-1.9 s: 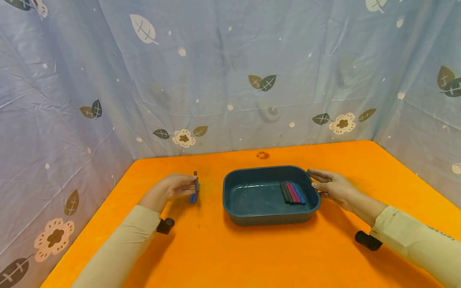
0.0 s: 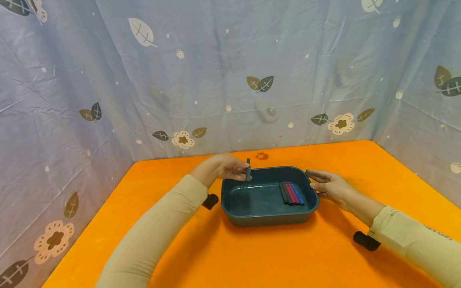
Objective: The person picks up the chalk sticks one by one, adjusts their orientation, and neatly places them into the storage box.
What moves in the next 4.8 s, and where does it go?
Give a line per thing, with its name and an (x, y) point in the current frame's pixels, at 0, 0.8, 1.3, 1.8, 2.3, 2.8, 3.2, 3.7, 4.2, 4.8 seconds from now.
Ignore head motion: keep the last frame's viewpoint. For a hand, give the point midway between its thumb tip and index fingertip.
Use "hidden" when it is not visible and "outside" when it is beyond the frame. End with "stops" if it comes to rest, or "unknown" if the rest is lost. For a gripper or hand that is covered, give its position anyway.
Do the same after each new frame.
dark gray chalk stick: (249, 170) (268, 177) (272, 186) (278, 194) stops
left hand: (251, 168) (272, 176) (277, 184) (279, 189) (278, 187) (271, 170) (254, 170) (235, 169) (221, 173) (205, 178)

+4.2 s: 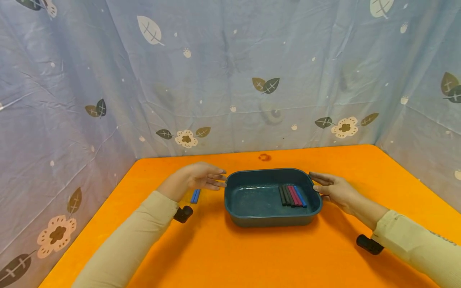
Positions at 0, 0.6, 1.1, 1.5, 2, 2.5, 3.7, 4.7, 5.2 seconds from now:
blue chalk stick: (194, 195) (194, 195) (194, 195) (194, 195) (194, 195) (195, 193) (191, 192) (210, 184) (224, 182)
left hand: (225, 173) (209, 177) (200, 182) (196, 182) (193, 191) (196, 194) (192, 190) (212, 182) (226, 181)

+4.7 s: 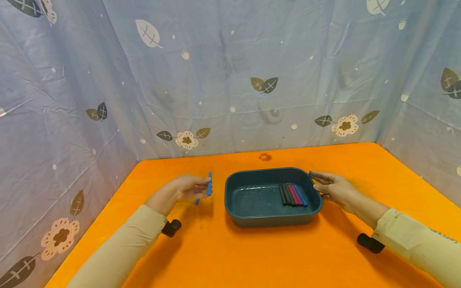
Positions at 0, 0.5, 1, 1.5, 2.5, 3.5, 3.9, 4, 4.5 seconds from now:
blue chalk stick: (210, 184) (224, 183) (237, 180) (246, 179) (261, 172) (272, 186) (275, 193) stops
left hand: (212, 182) (226, 181) (238, 180) (248, 178) (264, 172) (275, 185) (277, 191) stops

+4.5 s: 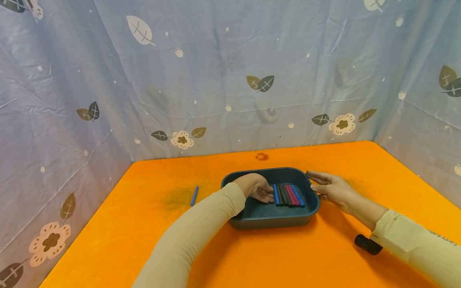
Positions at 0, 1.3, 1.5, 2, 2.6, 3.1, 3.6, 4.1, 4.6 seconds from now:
left hand: (275, 192) (248, 177) (243, 179) (231, 181) (215, 182) (203, 187) (193, 191) (194, 195) (196, 196)

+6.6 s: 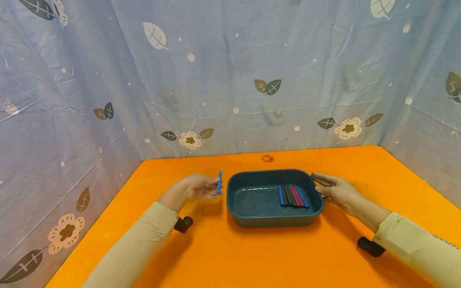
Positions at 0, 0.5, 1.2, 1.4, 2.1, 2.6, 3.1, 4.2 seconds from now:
blue chalk stick: (220, 182) (233, 177) (247, 173) (252, 171) (266, 172) (272, 181) (274, 189) (277, 194)
left hand: (222, 184) (235, 177) (249, 174) (254, 172) (269, 171) (277, 183) (278, 190) unknown

